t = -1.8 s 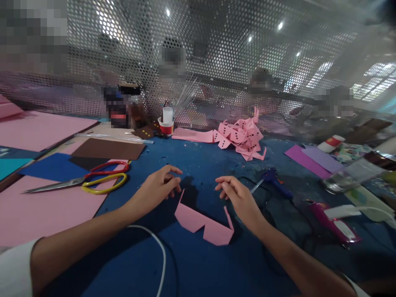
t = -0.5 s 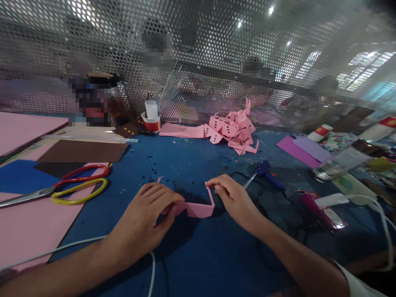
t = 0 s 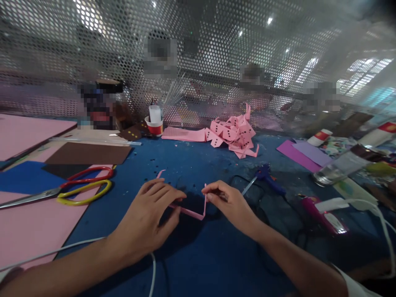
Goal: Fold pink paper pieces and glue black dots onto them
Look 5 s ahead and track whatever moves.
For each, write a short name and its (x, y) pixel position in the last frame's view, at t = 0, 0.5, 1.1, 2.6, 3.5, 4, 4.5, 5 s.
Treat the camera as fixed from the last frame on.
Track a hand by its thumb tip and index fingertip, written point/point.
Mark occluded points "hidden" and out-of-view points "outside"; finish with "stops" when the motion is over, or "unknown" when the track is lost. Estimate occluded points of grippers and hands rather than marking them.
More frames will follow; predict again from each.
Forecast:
pink paper sunglasses: (186, 211) (146, 187) (149, 185) (157, 179) stops
left hand: (179, 206)/(187, 200) (199, 208)/(196, 207) (199, 213)/(197, 211) (193, 206)/(193, 212) (194, 207)/(196, 212) (193, 206)/(196, 209) stops
right hand: (209, 194)/(204, 192) (204, 201)/(200, 200) (204, 198)/(202, 197) (203, 200)/(199, 207) (199, 207)/(199, 211) (207, 198)/(207, 199) (204, 208)/(199, 204) (203, 207)/(200, 205)

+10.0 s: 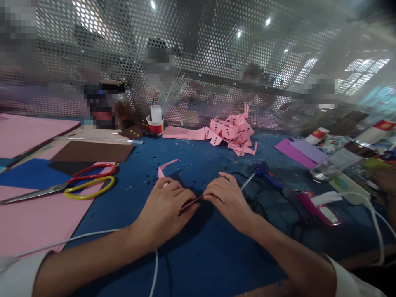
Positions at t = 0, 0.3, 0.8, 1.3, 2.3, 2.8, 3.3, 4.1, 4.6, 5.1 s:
pink paper sunglasses: (161, 172) (162, 170) (176, 196) (177, 194) (177, 196) (180, 191) (181, 193) stops
left hand: (198, 202)/(194, 202) (193, 192)/(196, 192) (168, 171)/(181, 171) (165, 175)/(175, 179) (162, 171)/(169, 174) (160, 169)/(169, 170) (159, 169)/(167, 171) (159, 180)/(167, 179) (162, 182)/(168, 181) (161, 184)/(169, 184)
right hand: (205, 194)/(204, 198) (206, 192)/(200, 189) (207, 192)/(200, 191) (193, 208)/(193, 205) (215, 184)/(209, 184) (202, 200)/(200, 192) (207, 193)/(204, 194) (205, 193)/(202, 189) stops

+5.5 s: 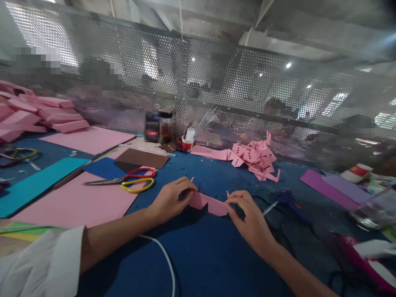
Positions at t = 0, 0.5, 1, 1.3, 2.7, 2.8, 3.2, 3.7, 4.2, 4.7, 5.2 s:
pink paper sunglasses: (207, 202) (207, 203) (207, 203) (207, 204) (207, 195) (207, 195) (207, 198) (211, 199) (204, 176) (187, 173) (182, 168)
blue hot glue gun: (287, 199) (287, 199) (287, 199) (287, 199) (287, 199) (287, 199) (287, 199) (287, 199) (286, 199) (286, 198) (295, 183)
left hand: (191, 191)/(197, 192) (192, 193)/(199, 193) (193, 194)/(198, 196) (193, 193)/(198, 196) (193, 189)/(195, 190) (193, 189)/(195, 190) (194, 190)/(196, 191) (196, 189)/(195, 191) (186, 175)/(185, 176) (170, 174)/(170, 174) (165, 171)/(165, 171)

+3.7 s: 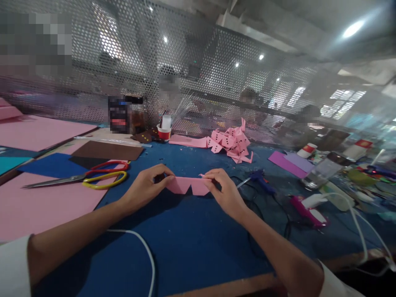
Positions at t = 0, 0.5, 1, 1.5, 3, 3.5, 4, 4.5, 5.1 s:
pink paper sunglasses: (190, 184) (182, 162) (164, 161) (158, 156) (168, 174) (169, 177) stops
blue hot glue gun: (259, 177) (257, 177) (257, 176) (264, 162) (211, 186) (205, 189) stops
left hand: (174, 176)/(174, 179) (162, 163)/(162, 165) (143, 163)/(144, 164) (137, 161)/(138, 162) (150, 173)/(148, 176) (152, 176)/(150, 178) stops
right hand: (207, 181)/(203, 178) (256, 180)/(258, 173) (261, 180)/(263, 172) (261, 167)/(272, 156) (204, 195)/(207, 199) (200, 198)/(204, 201) (200, 199)/(204, 201) (201, 197)/(203, 198) (201, 197)/(204, 198)

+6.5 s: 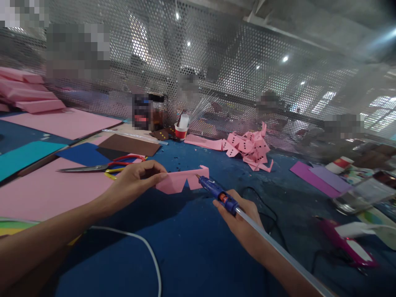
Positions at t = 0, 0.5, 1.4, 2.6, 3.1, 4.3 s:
pink paper sunglasses: (184, 178) (184, 177) (187, 188) (184, 188) stops
blue hot glue gun: (219, 195) (221, 194) (225, 191) (220, 193) (220, 192) (238, 180)
left hand: (168, 175)/(165, 178) (167, 173)/(164, 177) (186, 187)/(187, 185) (214, 199)/(216, 201) (219, 201)/(212, 205) (176, 155)/(170, 160)
right hand: (219, 204)/(222, 207) (217, 203)/(223, 208) (219, 199)/(225, 207) (223, 204)/(221, 200) (223, 204)/(221, 199) (227, 189)/(227, 197)

